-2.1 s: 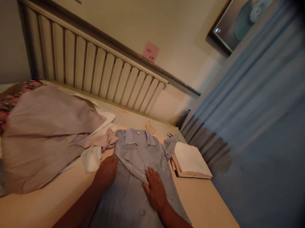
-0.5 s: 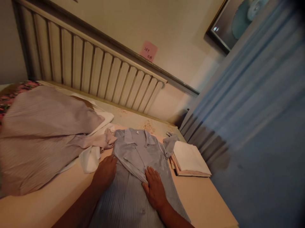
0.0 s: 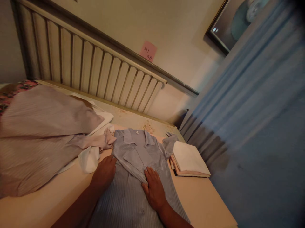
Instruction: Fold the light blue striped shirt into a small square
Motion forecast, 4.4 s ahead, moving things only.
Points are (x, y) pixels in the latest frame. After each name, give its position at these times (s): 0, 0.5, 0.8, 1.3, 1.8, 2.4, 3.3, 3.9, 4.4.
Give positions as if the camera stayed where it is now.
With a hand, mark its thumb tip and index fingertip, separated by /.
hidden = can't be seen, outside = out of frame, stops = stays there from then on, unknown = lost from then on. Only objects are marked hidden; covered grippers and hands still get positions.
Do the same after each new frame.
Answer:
left hand: (113, 165)/(117, 162) (113, 165)/(117, 162) (113, 165)/(117, 162) (113, 166)/(117, 163) (115, 175)/(118, 166) (127, 194)/(125, 179) stops

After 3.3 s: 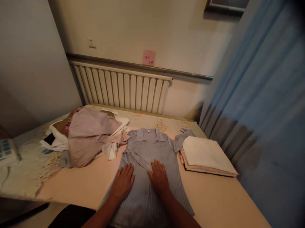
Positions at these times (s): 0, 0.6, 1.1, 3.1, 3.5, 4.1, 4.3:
light blue striped shirt: (145, 169) (145, 169) (145, 169) (147, 168) (151, 163) (148, 167) (148, 167)
right hand: (150, 171)/(151, 163) (150, 171)/(151, 163) (150, 171)/(151, 163) (190, 131)/(190, 132) (195, 117)/(193, 119) (191, 117)/(190, 118) (188, 118)/(186, 118)

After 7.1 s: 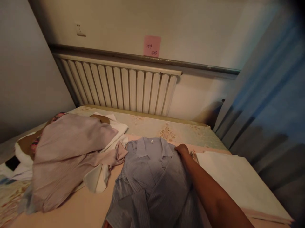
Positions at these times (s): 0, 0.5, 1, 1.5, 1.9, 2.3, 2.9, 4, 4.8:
light blue striped shirt: (152, 196) (154, 197) (155, 201) (155, 201) (153, 204) (154, 204) (156, 220) outside outside
right hand: (175, 146)/(178, 144) (182, 146)/(183, 145) (182, 178)/(181, 172) outside/(211, 224) outside/(212, 225) outside/(214, 226) stops

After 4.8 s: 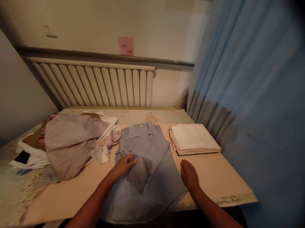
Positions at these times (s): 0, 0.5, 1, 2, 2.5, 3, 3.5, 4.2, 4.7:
left hand: (138, 161)/(136, 162) (134, 152)/(133, 148) (148, 165)/(148, 156) stops
right hand: (184, 168)/(180, 163) (184, 168)/(180, 163) (184, 168)/(180, 163) (184, 169)/(181, 164) (169, 168)/(166, 160) outside (131, 187)/(125, 187) (150, 174)/(141, 180) (149, 176)/(141, 181)

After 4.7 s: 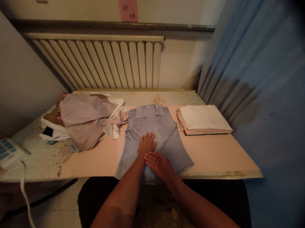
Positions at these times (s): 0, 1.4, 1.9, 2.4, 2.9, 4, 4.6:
right hand: (156, 150)/(149, 153) (170, 149)/(170, 155) (171, 150)/(172, 155) (171, 152)/(172, 157) unknown

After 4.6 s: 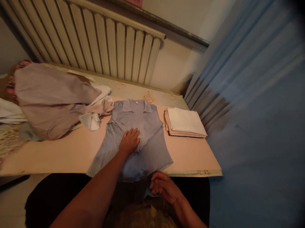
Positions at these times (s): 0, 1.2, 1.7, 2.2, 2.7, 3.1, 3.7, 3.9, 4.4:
light blue striped shirt: (134, 136) (133, 138) (133, 140) (127, 137) stops
left hand: (139, 138)/(140, 131) (145, 145)/(149, 139) (146, 143)/(148, 137) (128, 128)/(136, 133) (132, 146)/(129, 146) (129, 149)/(127, 149) (125, 155)/(127, 155) (126, 156)/(128, 156) (128, 155)/(129, 156)
right hand: (155, 181)/(154, 179) (169, 156)/(169, 157) (167, 151)/(166, 153) (129, 154)/(127, 153) (130, 162)/(127, 164) (139, 171)/(139, 167) (146, 171)/(143, 172) (145, 167)/(143, 165) (135, 158)/(134, 147)

